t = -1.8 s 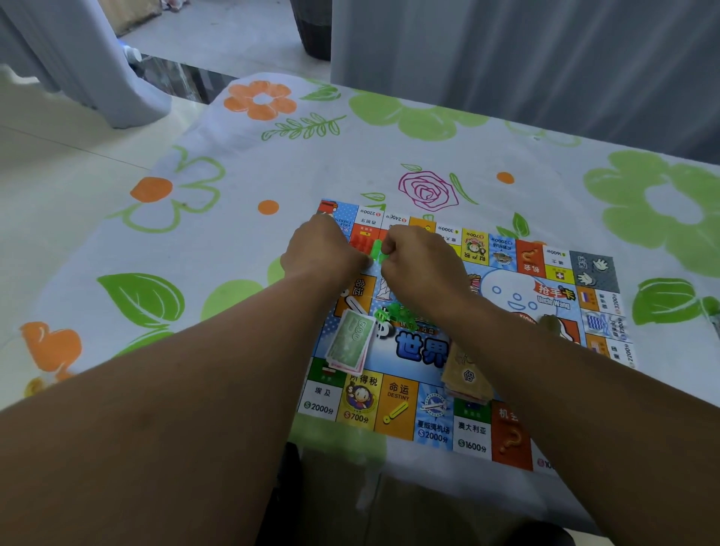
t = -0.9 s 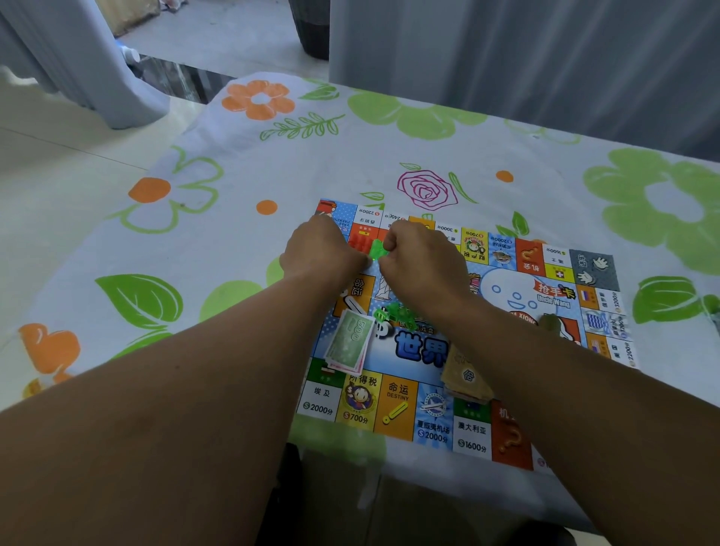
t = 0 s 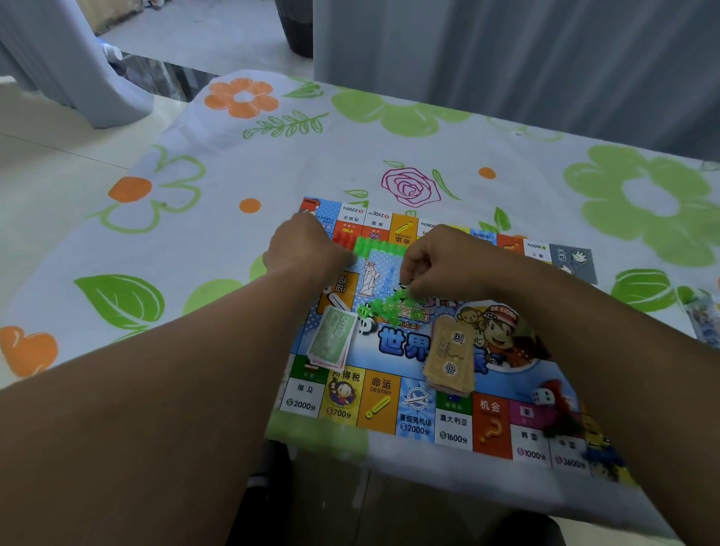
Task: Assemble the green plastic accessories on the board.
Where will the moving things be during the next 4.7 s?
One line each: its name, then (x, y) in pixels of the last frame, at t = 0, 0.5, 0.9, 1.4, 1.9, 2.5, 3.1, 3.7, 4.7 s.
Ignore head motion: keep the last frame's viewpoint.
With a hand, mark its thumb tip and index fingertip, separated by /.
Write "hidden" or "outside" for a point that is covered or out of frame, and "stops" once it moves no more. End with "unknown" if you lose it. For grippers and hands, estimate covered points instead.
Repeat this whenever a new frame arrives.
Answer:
small green plastic piece: (403, 290) (397, 285) (400, 279) (389, 271) (374, 253) (373, 252) hidden hidden hidden
small green plastic piece: hidden hidden hidden hidden hidden hidden (381, 292) (388, 276) (385, 266)
left hand: (355, 254)/(329, 245) (338, 250)/(329, 246) stops
right hand: (408, 289)/(403, 287) (395, 275)/(410, 282) (406, 268)/(409, 276) (391, 271)/(398, 274) (374, 253)/(388, 258) (373, 254)/(388, 259) (384, 286)/(377, 286) (392, 268)/(396, 277) (385, 266)/(401, 266)

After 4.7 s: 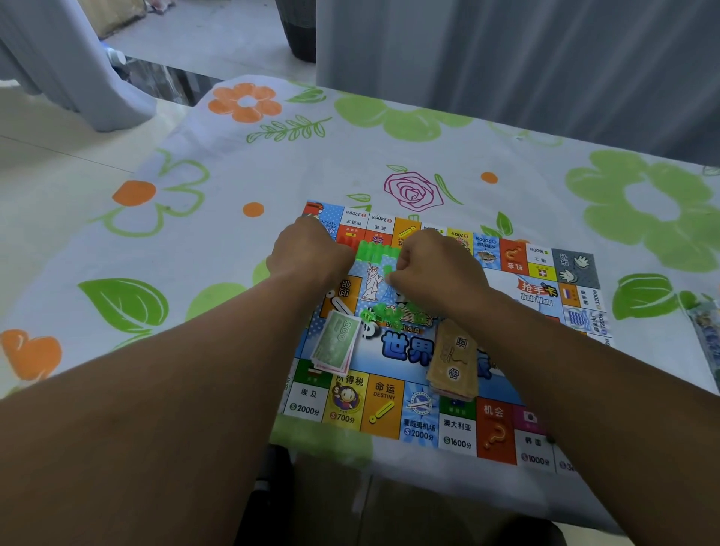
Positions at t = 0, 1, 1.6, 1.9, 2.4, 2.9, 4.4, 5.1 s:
small green plastic piece: (388, 270) (388, 258) (385, 255) (385, 255) (385, 255) hidden hidden hidden
small green plastic piece: hidden hidden (409, 302) (406, 290) (401, 268) (402, 270) (393, 259) hidden
right hand: (388, 270)/(403, 270) (394, 261)/(399, 262) (406, 302)/(409, 294) (404, 291)/(404, 291) (402, 266)/(404, 269) (412, 273)/(411, 277) (395, 259)/(406, 268) (388, 295)/(401, 293)

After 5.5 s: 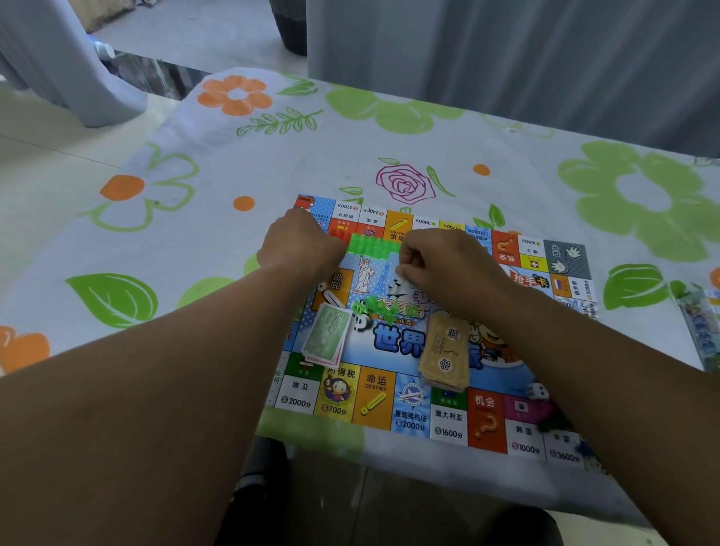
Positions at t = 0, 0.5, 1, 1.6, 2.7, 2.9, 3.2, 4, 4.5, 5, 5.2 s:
small green plastic piece: (398, 269) (402, 281) (394, 267) (391, 254) (378, 251) (379, 250) hidden hidden hidden hidden hidden
small green plastic piece: hidden hidden hidden hidden hidden hidden hidden (425, 280) (417, 282) (411, 282) (408, 285)
right hand: (398, 265)/(408, 267) (412, 279)/(411, 279) (392, 265)/(405, 273) (391, 253)/(405, 263) (377, 255)/(375, 265) (380, 255)/(377, 266) (397, 244)/(392, 254) (426, 277)/(427, 277) (412, 291)/(408, 274) (411, 284)/(405, 272) (414, 276)/(404, 273)

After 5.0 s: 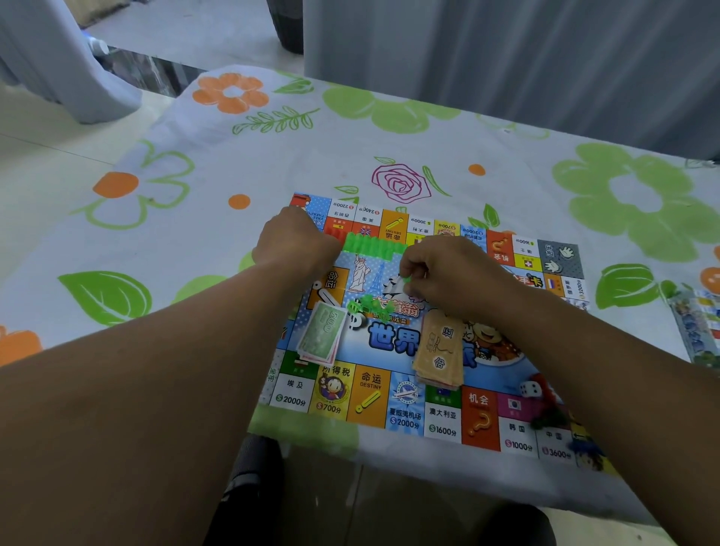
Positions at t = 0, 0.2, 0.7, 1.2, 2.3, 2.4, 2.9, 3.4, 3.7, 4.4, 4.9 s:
small green plastic piece: (406, 280) (403, 284) (401, 270) (398, 256) hidden hidden hidden hidden hidden hidden hidden
small green plastic piece: hidden hidden hidden hidden (367, 302) (371, 298) (391, 277) (417, 278) (415, 279) (407, 258) (405, 257)
right hand: (406, 283)/(400, 270) (409, 275)/(399, 271) (403, 267)/(413, 274) (403, 255)/(410, 262) (360, 315)/(349, 298) (365, 307)/(354, 296) (389, 272)/(381, 267) (416, 286)/(409, 266) (412, 281)/(425, 282) (405, 259)/(419, 268) (404, 260)/(417, 268)

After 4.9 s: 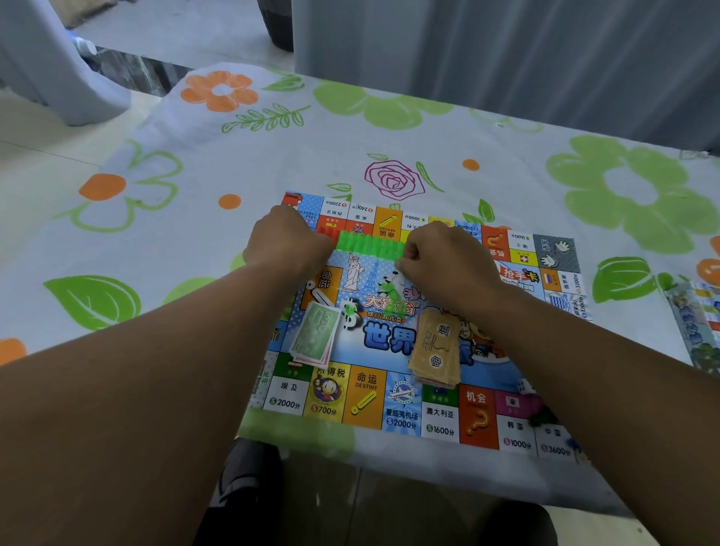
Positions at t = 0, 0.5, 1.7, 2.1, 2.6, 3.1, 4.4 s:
small green plastic piece: hidden (384, 289) (414, 280) (410, 263) (401, 255) (403, 256) hidden
right hand: (398, 258)/(412, 266) (381, 284)/(390, 281) (417, 286)/(428, 288) (418, 265)/(431, 273) (395, 260)/(420, 267) (404, 261)/(422, 262) (413, 267)/(415, 270)

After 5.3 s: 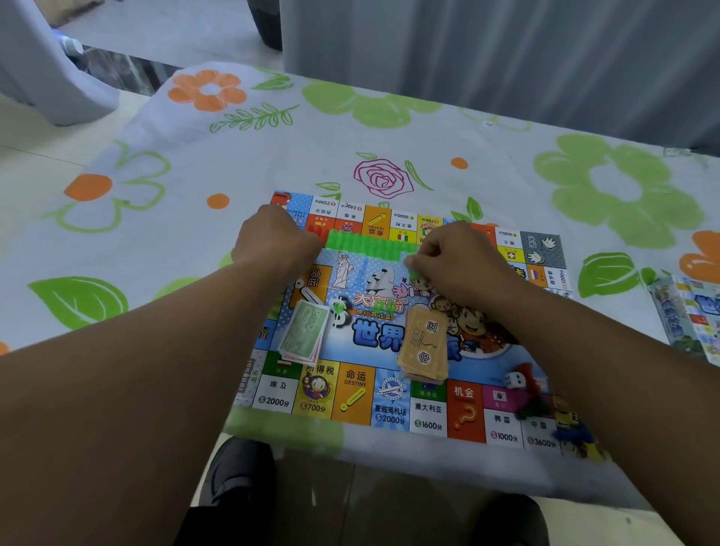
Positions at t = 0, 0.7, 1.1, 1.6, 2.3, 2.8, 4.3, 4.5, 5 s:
small green plastic piece: hidden hidden hidden hidden hidden hidden (413, 273) (420, 271) (431, 254)
right hand: (407, 257)/(426, 273) (415, 261)/(411, 252) (422, 254)/(410, 246) (429, 249)/(412, 221) (421, 262)/(403, 223) (423, 254)/(419, 242) (410, 278)/(416, 278) (415, 278)/(427, 280) (431, 258)/(430, 254)

